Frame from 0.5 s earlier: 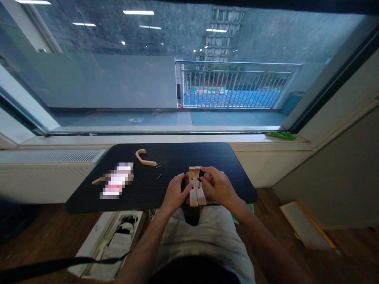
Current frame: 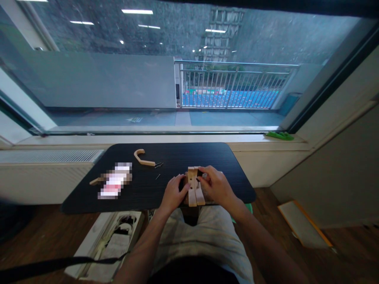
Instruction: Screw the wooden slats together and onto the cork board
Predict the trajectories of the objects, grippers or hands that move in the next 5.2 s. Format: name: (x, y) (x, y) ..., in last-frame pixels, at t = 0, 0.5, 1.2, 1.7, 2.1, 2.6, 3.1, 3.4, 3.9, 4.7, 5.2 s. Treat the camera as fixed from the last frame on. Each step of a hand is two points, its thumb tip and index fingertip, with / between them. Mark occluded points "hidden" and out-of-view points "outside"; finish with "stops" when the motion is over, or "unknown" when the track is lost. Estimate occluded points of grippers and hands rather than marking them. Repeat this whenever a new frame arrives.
left hand: (188, 183)/(186, 177) (189, 184)/(184, 173) (189, 182)/(185, 173) (180, 177)/(183, 176) (180, 180)/(183, 185) (184, 183)/(184, 186) (180, 182)/(182, 176) (179, 182)/(182, 177) (184, 183)/(186, 179) stops

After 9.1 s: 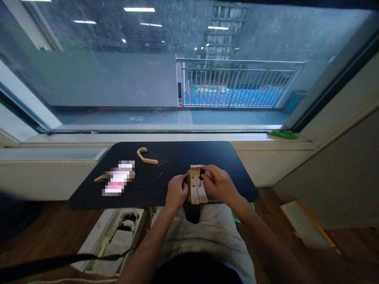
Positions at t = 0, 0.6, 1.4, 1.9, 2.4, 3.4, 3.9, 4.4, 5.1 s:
left hand: (184, 183)/(189, 176) (183, 179)/(190, 175) (189, 179)/(190, 177) (188, 182)/(189, 181) (186, 180)/(189, 176) (190, 172)/(194, 169) (189, 173)/(191, 171) (184, 177)/(186, 181) (198, 206)/(192, 176)

